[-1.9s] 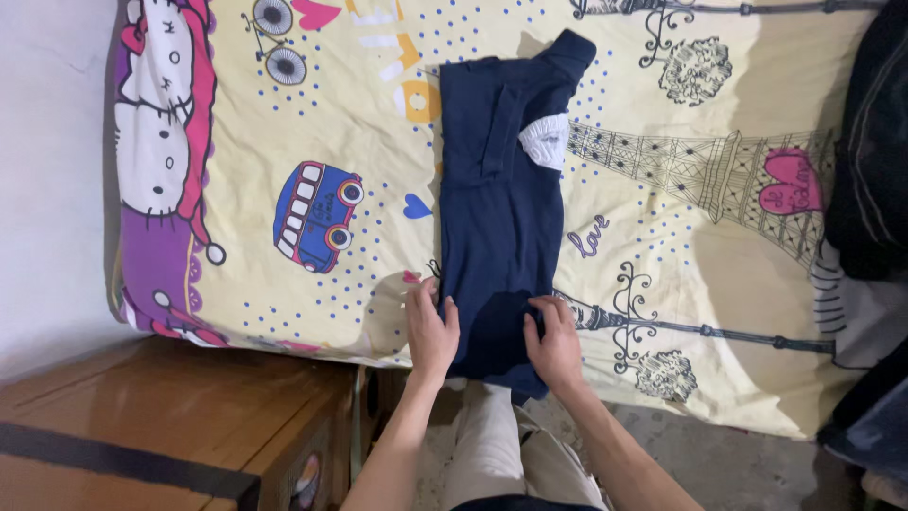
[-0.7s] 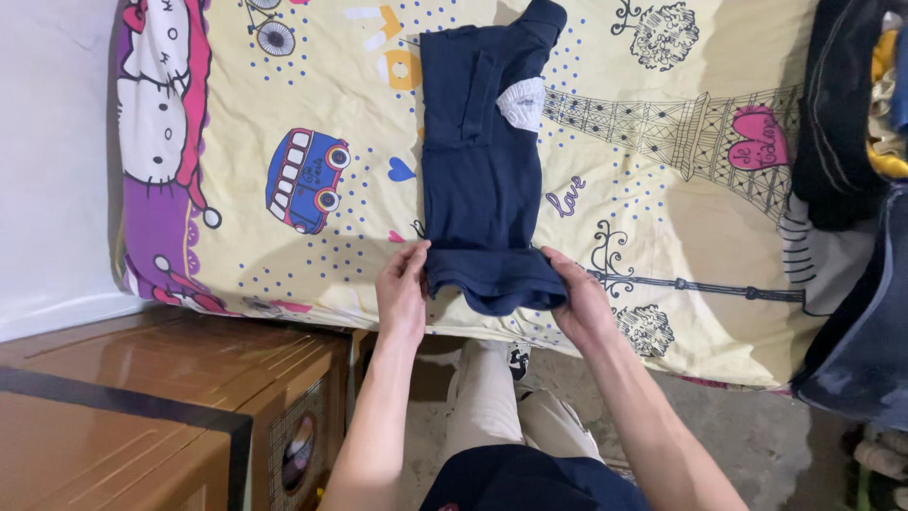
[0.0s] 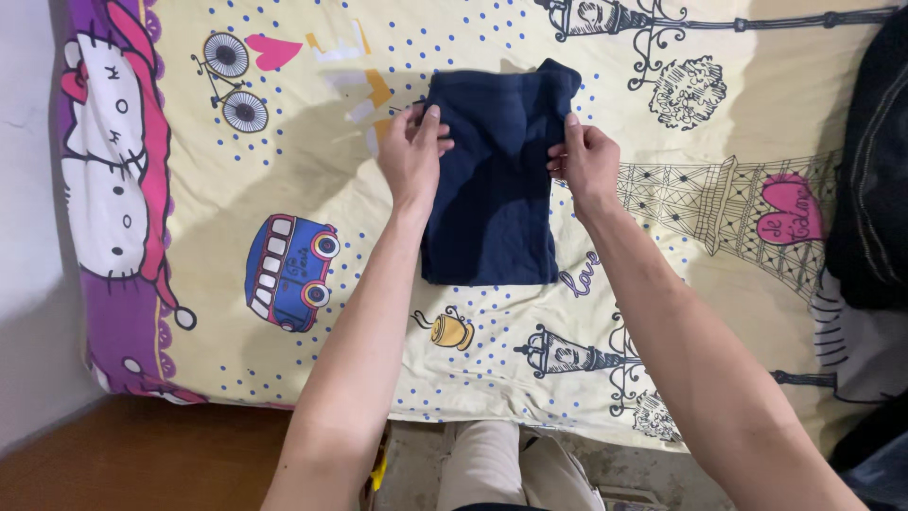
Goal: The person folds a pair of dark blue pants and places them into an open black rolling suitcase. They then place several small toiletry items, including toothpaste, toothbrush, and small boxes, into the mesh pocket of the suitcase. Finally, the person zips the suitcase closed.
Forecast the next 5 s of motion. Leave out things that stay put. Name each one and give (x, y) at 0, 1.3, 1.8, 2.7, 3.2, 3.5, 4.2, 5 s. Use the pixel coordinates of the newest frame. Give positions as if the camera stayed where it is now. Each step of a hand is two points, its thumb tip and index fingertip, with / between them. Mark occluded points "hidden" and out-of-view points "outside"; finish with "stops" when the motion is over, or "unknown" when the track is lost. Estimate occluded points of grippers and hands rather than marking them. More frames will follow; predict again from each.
dark blue garment: (494, 177) (495, 279) (504, 286) (499, 295) (501, 297) (527, 319) (771, 347) outside
left hand: (432, 106)/(430, 105) (429, 362)/(424, 379) (457, 247)/(431, 243) (493, 406)/(471, 405) (487, 353)/(463, 343) (456, 349)/(455, 322) (647, 291)/(666, 247) outside
right hand: (571, 117)/(557, 139) (550, 372)/(550, 373) (563, 251)/(574, 257) (512, 256)/(470, 225) (533, 254)/(483, 225) (600, 301)/(562, 258) outside outside

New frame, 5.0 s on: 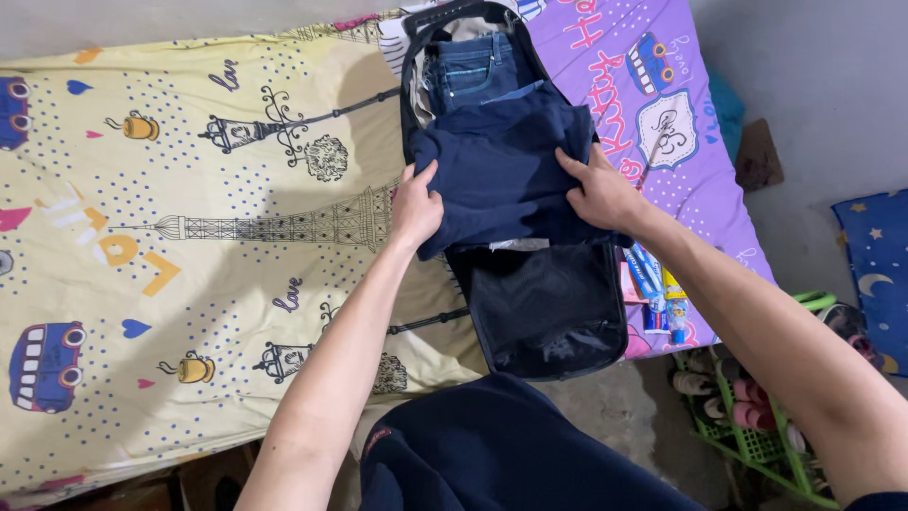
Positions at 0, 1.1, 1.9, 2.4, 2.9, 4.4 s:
dark blue garment: (504, 173) (491, 130) (498, 124) (497, 116) (488, 122) (486, 124)
left hand: (432, 192)/(434, 161) (436, 178)/(426, 146) (522, 163)/(521, 112) (517, 155)/(503, 104) (501, 164)/(489, 124) (486, 195)/(485, 134)
right hand: (575, 194)/(559, 151) (544, 139)/(529, 98) (562, 120)/(567, 90) (513, 127)/(512, 95) (513, 129)/(514, 94) (539, 183)/(521, 102)

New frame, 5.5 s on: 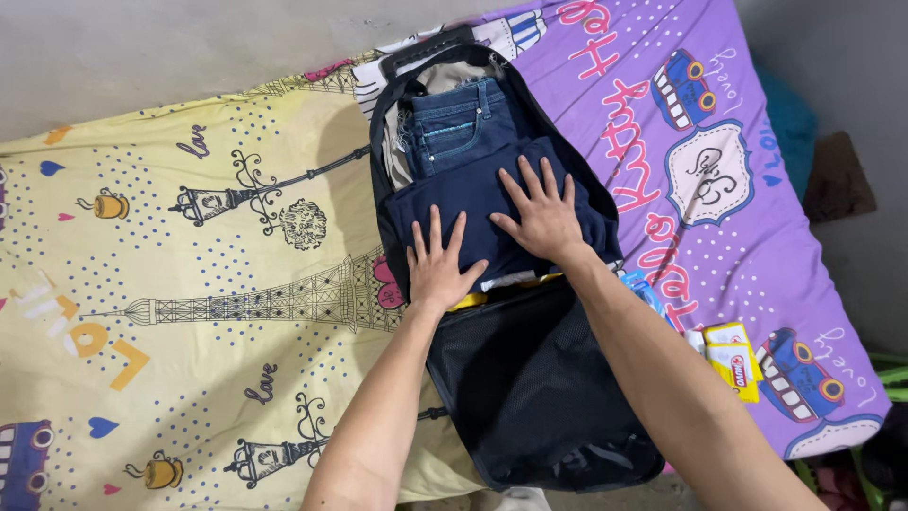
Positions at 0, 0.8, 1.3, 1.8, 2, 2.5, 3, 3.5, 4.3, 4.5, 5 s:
black mesh suitcase pocket: (536, 386) (536, 386) (536, 386) (536, 386) (536, 386) (536, 386) (536, 386) (549, 385) (561, 391) (563, 394) (561, 398)
left hand: (485, 265)/(463, 213) (478, 448)/(470, 396) (492, 495)/(490, 447) (565, 452)/(554, 412) (595, 439)/(577, 404) (606, 442)/(586, 423) (653, 449)/(630, 441) (641, 440)/(631, 439) (597, 441)/(595, 442) (601, 450)/(599, 451) (600, 454)/(596, 454)
right hand: (493, 220)/(503, 173) (512, 469)/(525, 430) (542, 502)/(558, 478) (652, 431)/(672, 410) (653, 411)/(665, 384) (629, 386)/(631, 377) (655, 416)/(655, 411) (668, 447)/(672, 427) (686, 457)/(675, 440) (687, 456)/(681, 440) (625, 474)/(630, 464)

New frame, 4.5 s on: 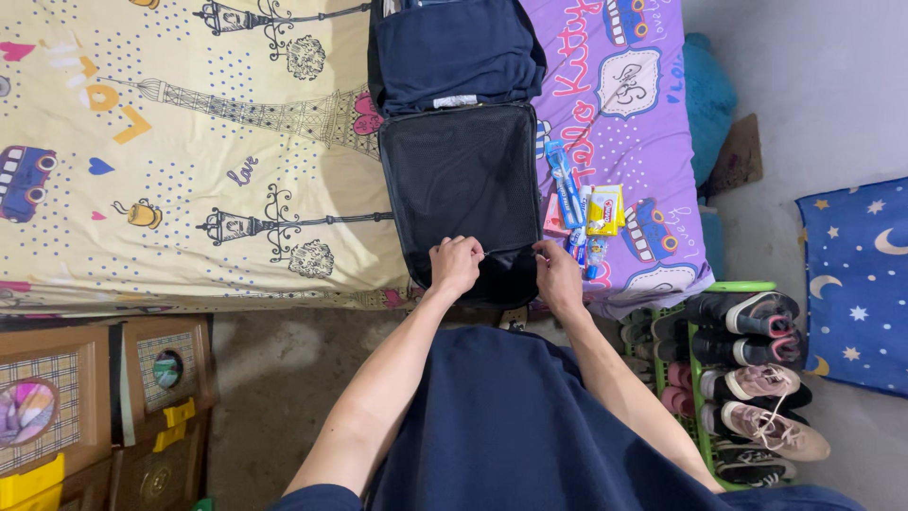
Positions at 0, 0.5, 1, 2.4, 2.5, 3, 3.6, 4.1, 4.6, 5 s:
blue toothbrush pack: (565, 185) (565, 185) (565, 185) (565, 185) (565, 185) (565, 185) (567, 181) (555, 175) (558, 172) (540, 194)
left hand: (481, 254)/(480, 255) (479, 255)/(477, 256) (445, 261)/(445, 263) (404, 264)/(401, 264) (407, 265)/(404, 265) (452, 272)/(453, 247) (513, 256)/(511, 230) (520, 252)/(511, 227) (520, 241)/(511, 225) (534, 208)/(528, 210)
right hand: (537, 255)/(537, 244) (491, 264)/(497, 258) (509, 262)/(512, 260) (457, 272)/(461, 271) (458, 276)/(460, 274) (484, 276)/(487, 263) (556, 225)/(573, 211) (549, 205)/(563, 187) (551, 203)/(561, 200) (532, 230)/(535, 230)

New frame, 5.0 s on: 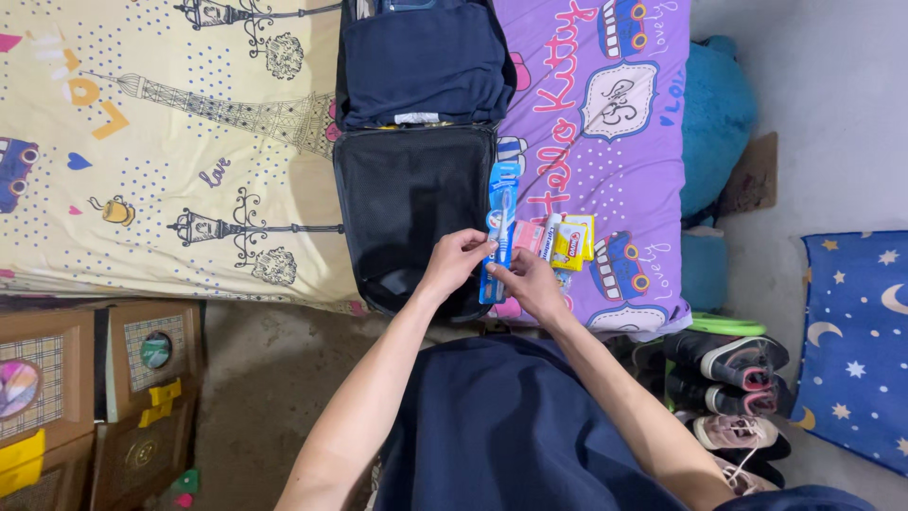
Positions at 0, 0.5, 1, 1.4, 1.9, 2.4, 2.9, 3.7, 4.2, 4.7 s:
blue toothbrush pack: (499, 231) (440, 238) (435, 252) (429, 268) (408, 294) (415, 295) (416, 295) hidden hidden hidden
left hand: (494, 244)/(491, 244) (424, 246)/(424, 242) (391, 303)/(393, 298) (389, 309)/(388, 309) (372, 318)/(371, 316) (378, 315)/(377, 313) (382, 310)/(382, 309) (420, 295)/(417, 285) (496, 292)/(497, 274) (509, 292)/(503, 276)
right hand: (490, 267)/(497, 265) (464, 233)/(467, 219) (479, 234)/(485, 225) (470, 243)/(475, 237) (446, 277)/(451, 278) (458, 286)/(475, 269) (458, 283)/(462, 273) (493, 298)/(493, 287) (573, 281)/(582, 245) (568, 272)/(576, 218)

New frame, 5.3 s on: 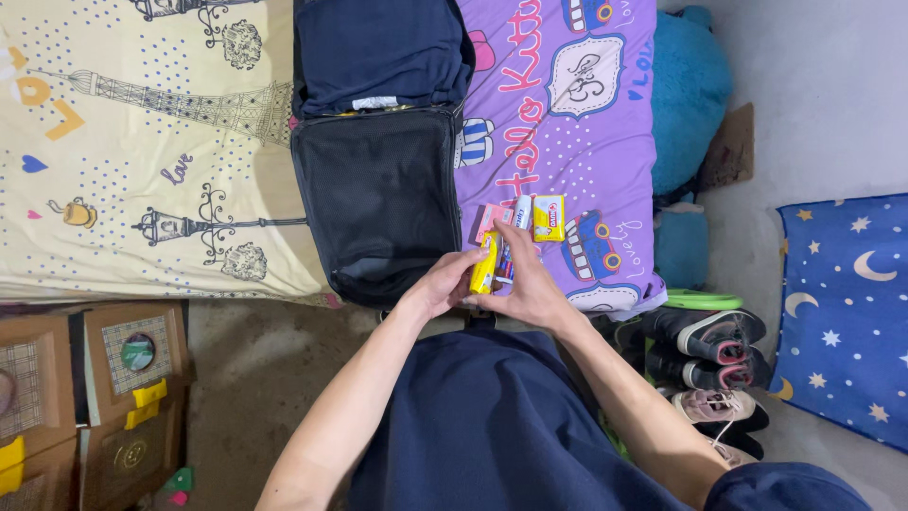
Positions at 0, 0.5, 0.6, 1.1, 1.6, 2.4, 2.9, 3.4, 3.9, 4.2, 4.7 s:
black mesh suitcase pocket: (379, 203) (379, 203) (379, 203) (379, 203) (372, 201) (365, 196) (369, 196) (361, 190) stops
yellow soap packet: (484, 264) (461, 258) (457, 261) (427, 278) (405, 254) (397, 276) (385, 275) (369, 276) stops
yellow soap packet: (548, 217) (548, 217) (548, 217) (548, 217) (548, 217) (548, 217) (548, 217) (548, 217) (548, 217) (536, 215) (529, 212)
left hand: (483, 251)/(497, 264) (454, 257)/(473, 258) (448, 262)/(469, 264) (413, 280)/(434, 275) (359, 284)/(358, 268) (346, 305)/(352, 295) (348, 303)/(356, 286) (413, 287)/(424, 257) (464, 276)/(477, 245) (470, 278)/(478, 246) (486, 243)/(480, 225)
right hand: (475, 300)/(496, 222) (452, 299)/(467, 217) (449, 298)/(463, 220) (421, 308)/(426, 243) (412, 258)/(418, 234) (408, 270)/(412, 257) (404, 274)/(407, 268) (470, 279)/(475, 270) (524, 249)/(550, 231) (516, 237)/(553, 216) (517, 231)/(550, 212)

